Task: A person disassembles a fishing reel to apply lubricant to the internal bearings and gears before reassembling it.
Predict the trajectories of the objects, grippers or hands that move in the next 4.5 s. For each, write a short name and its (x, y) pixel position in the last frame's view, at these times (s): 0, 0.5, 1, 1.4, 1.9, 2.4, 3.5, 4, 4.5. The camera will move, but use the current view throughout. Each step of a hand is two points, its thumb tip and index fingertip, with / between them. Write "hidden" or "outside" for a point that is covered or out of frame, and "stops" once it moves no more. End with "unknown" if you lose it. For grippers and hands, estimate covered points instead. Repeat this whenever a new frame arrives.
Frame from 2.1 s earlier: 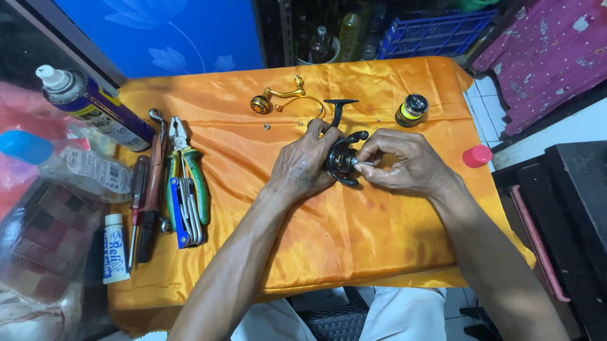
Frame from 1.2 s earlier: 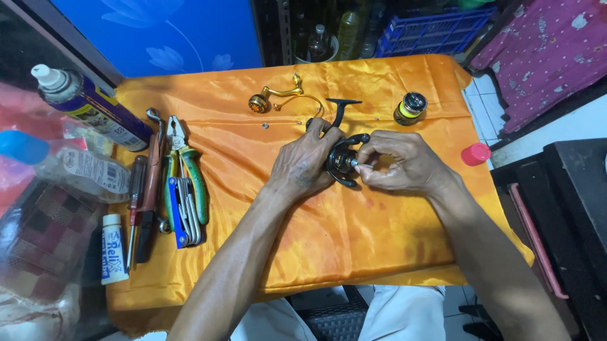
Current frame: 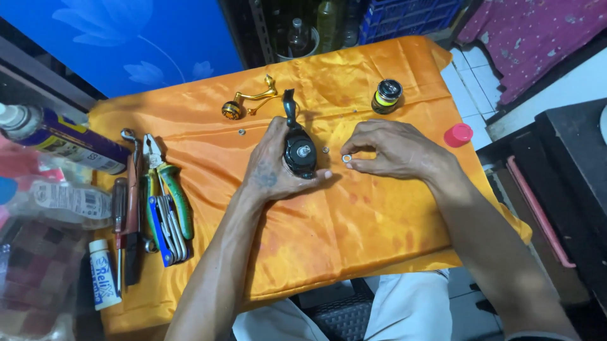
small silver metal ring: (347, 158) (343, 151) (339, 151) (338, 151) (327, 155) (313, 158) stops
left hand: (328, 178)/(303, 136) (324, 169)/(300, 137) (324, 169)/(303, 139) (325, 169)/(304, 139) (337, 184)/(312, 141) stops
right hand: (349, 165)/(352, 156) (346, 156)/(339, 149) (344, 159)/(339, 160) (344, 159)/(338, 156) (328, 161)/(321, 149) (317, 165)/(310, 154) (318, 162)/(308, 150) stops

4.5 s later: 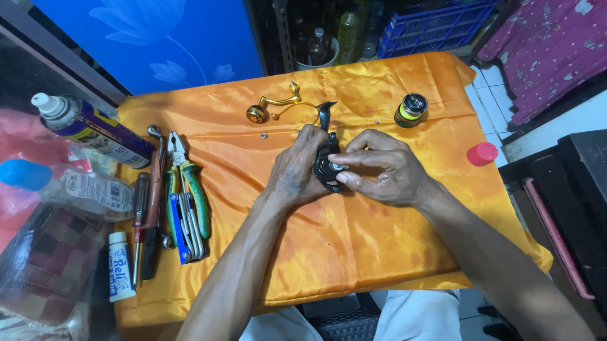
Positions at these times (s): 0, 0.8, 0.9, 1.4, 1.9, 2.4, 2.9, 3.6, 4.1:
black fishing reel body: (328, 163) (326, 162) (326, 162) (328, 158) (323, 154) stops
small silver metal ring: (337, 167) (335, 166) (334, 166) (335, 157) (331, 146) (327, 140) (329, 140) (329, 142) (327, 148)
left hand: (349, 181)/(335, 149) (348, 181)/(335, 149) (348, 180)/(334, 149) (356, 186)/(339, 149) (350, 177)/(330, 162) (345, 170)/(327, 159) (347, 173)/(330, 154) stops
right hand: (339, 173)/(332, 158) (336, 172)/(330, 156) (335, 171)/(330, 156) (337, 166)/(334, 149) (333, 149)/(328, 145) (330, 146)/(326, 138) (333, 143)/(328, 134) (332, 147)/(327, 137) (331, 151)/(324, 140)

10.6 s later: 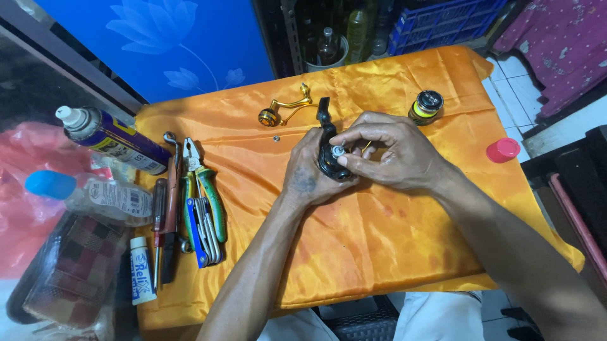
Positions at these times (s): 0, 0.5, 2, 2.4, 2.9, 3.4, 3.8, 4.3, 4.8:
right hand: (340, 157)/(335, 142) (341, 158)/(335, 143) (345, 145)/(337, 142) (343, 144)/(336, 133) (343, 150)/(335, 136) stops

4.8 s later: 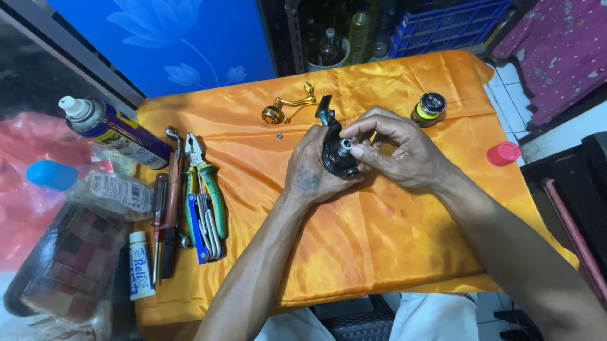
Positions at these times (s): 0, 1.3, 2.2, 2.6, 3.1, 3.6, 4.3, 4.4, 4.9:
black fishing reel body: (338, 152) (296, 131) (279, 127) (282, 127) (282, 128) (281, 128) (280, 127) (282, 127) (293, 131)
small silver metal ring: (347, 144) (351, 133) (335, 177) (332, 177) (334, 166) (331, 174) (332, 174) (332, 174) (342, 146)
left hand: (368, 175)/(342, 144) (335, 139)/(313, 138) (317, 127)/(297, 132) (321, 130)/(300, 133) (322, 131)/(303, 135) (320, 130)/(301, 134) (318, 131)/(298, 135) (318, 130)/(298, 134) (331, 140)/(305, 137)
right hand: (350, 150)/(343, 133) (356, 132)/(351, 126) (341, 181)/(333, 172) (337, 181)/(329, 174) (339, 172)/(332, 163) (333, 180)/(330, 169) (336, 180)/(334, 178) (338, 177)/(334, 177) (352, 144)/(343, 127)

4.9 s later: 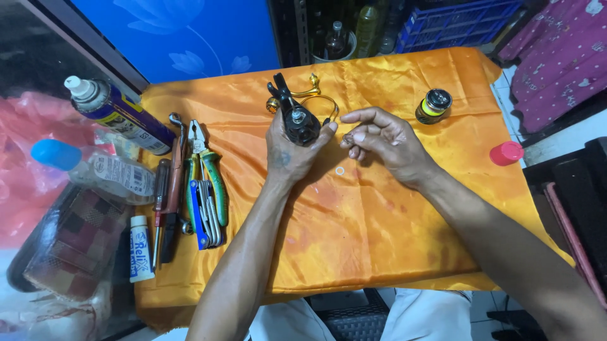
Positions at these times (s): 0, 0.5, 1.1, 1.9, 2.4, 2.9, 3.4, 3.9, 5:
black fishing reel body: (299, 121) (315, 128) (327, 137) (335, 145) (335, 144) (336, 144) (333, 145) (335, 151) (334, 151)
small silver metal ring: (346, 138) (351, 133) (354, 128) (355, 125) (347, 135) (349, 137) (342, 146) (343, 154) (337, 155)
left hand: (336, 132)/(310, 128) (349, 138)/(319, 119) (359, 155)/(331, 130) (363, 160)/(339, 132) (362, 160)/(339, 135) (360, 163)/(337, 134) (354, 165)/(337, 132) (356, 173)/(342, 130) (350, 168)/(346, 133)
right hand: (356, 136)/(348, 119) (356, 132)/(349, 122) (362, 125)/(358, 115) (365, 124)/(361, 117) (354, 134)/(348, 122) (353, 139)/(348, 125) (348, 155)/(344, 134) (345, 159)/(339, 144) (343, 162)/(335, 147)

